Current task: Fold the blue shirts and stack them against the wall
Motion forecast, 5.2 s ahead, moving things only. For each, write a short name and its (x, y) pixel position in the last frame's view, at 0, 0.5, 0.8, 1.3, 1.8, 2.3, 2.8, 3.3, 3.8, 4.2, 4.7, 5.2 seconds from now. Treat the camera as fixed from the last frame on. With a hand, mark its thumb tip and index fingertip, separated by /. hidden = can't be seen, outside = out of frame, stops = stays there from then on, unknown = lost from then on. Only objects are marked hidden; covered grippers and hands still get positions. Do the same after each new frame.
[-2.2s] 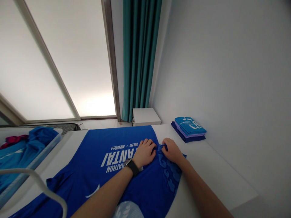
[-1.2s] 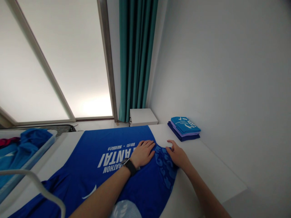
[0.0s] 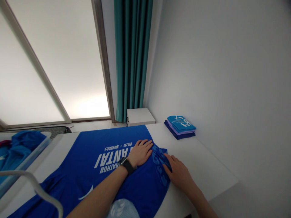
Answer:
left hand: (152, 151)/(154, 145) (154, 148)/(155, 144) (155, 150)/(156, 143) (154, 148)/(155, 142) (142, 151)/(143, 142) (106, 160)/(109, 148) (106, 166)/(110, 152) (106, 166)/(110, 152) (115, 191)/(120, 168) (112, 197)/(120, 174) (149, 171)/(151, 165) (149, 166)/(152, 166)
right hand: (165, 164)/(163, 155) (163, 148)/(162, 148) (163, 149)/(162, 151) (165, 151)/(161, 150) (156, 146)/(152, 144) (129, 158)/(131, 146) (130, 157)/(132, 145) (127, 178)/(127, 162) (121, 192)/(124, 169) (122, 190)/(123, 170) (161, 159)/(156, 153) (166, 149)/(165, 150)

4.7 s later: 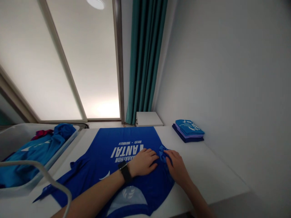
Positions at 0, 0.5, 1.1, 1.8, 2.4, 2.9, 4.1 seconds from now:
left hand: (157, 165)/(159, 160) (156, 161)/(159, 162) (156, 161)/(159, 162) (156, 161)/(159, 162) (156, 156)/(159, 157) (162, 146)/(163, 145) (150, 143)/(151, 141)
right hand: (168, 157)/(163, 151) (173, 149)/(172, 150) (174, 152)/(174, 153) (173, 148)/(173, 147) (172, 143)/(170, 143) (171, 142)/(170, 143) (165, 143)/(161, 141)

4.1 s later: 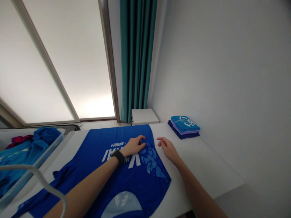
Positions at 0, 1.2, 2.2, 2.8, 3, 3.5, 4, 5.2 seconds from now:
left hand: (145, 143)/(146, 140) (142, 144)/(145, 143) (143, 145)/(145, 144) (146, 147)/(148, 145) (150, 150)/(149, 151) (147, 148)/(143, 153) (142, 158)/(146, 159) (137, 153)/(138, 155)
right hand: (161, 142)/(156, 140) (155, 146)/(151, 144) (156, 145)/(156, 145) (155, 142)/(153, 142) (155, 142)/(154, 142) (157, 140)/(156, 140) (155, 143)/(152, 140) (152, 145)/(150, 141)

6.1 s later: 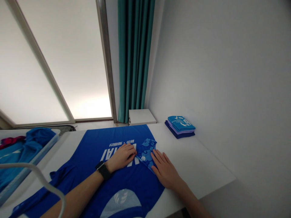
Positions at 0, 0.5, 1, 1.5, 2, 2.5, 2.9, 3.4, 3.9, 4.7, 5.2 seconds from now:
left hand: (134, 154)/(136, 156) (134, 155)/(135, 157) (138, 148)/(139, 149) (156, 141)/(154, 141) (156, 139)/(154, 140) (150, 138)/(151, 136) (148, 138)/(151, 135) (149, 155)/(151, 145) (138, 155)/(142, 146) (138, 155)/(142, 147) unknown
right hand: (152, 166)/(150, 154) (161, 159)/(158, 149) (155, 172)/(152, 157) (154, 172)/(152, 157) (156, 176)/(153, 159) (157, 172)/(154, 158) (147, 158)/(148, 147) (151, 158)/(152, 147) (156, 152)/(156, 144) (161, 142)/(157, 143) (157, 141)/(156, 142)

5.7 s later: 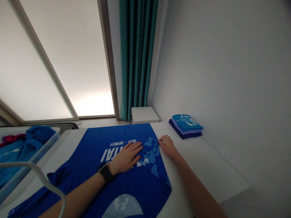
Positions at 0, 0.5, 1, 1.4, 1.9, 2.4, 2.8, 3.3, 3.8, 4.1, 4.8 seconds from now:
left hand: (140, 157)/(145, 147) (140, 157)/(145, 147) (140, 157)/(145, 148) (140, 155)/(144, 147) (152, 139)/(154, 138) (153, 139)/(155, 138) (153, 138)/(155, 138) (156, 154)/(157, 143) (148, 156)/(151, 145) (146, 156)/(150, 145) (144, 154)/(146, 144)
right hand: (160, 141)/(159, 142) (161, 140)/(160, 142) (160, 140)/(159, 141) (158, 142)/(156, 141) (160, 140)/(158, 140) (158, 141)/(158, 140) (159, 141)/(158, 141) (158, 143)/(158, 141) (161, 141)/(158, 140) (154, 151)/(152, 142) (159, 167)/(158, 152)

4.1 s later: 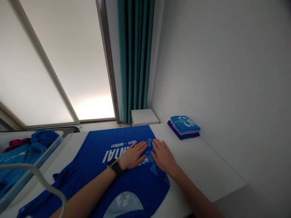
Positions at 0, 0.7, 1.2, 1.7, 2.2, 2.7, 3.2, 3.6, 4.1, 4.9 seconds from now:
left hand: (146, 157)/(149, 146) (144, 154)/(146, 145) (143, 157)/(147, 146) (141, 160)/(144, 148) (116, 163)/(120, 151) (113, 166)/(118, 153) (110, 166)/(116, 158) (82, 169)/(91, 164) (43, 170)/(54, 165) (32, 171)/(43, 167)
right hand: (153, 152)/(151, 143) (158, 167)/(157, 153) (161, 158)/(157, 149) (151, 168)/(150, 154) (125, 163)/(127, 150) (123, 165)/(126, 151) (124, 166)/(126, 152) (125, 166)/(127, 154) (111, 174)/(108, 170) (73, 170)/(72, 179)

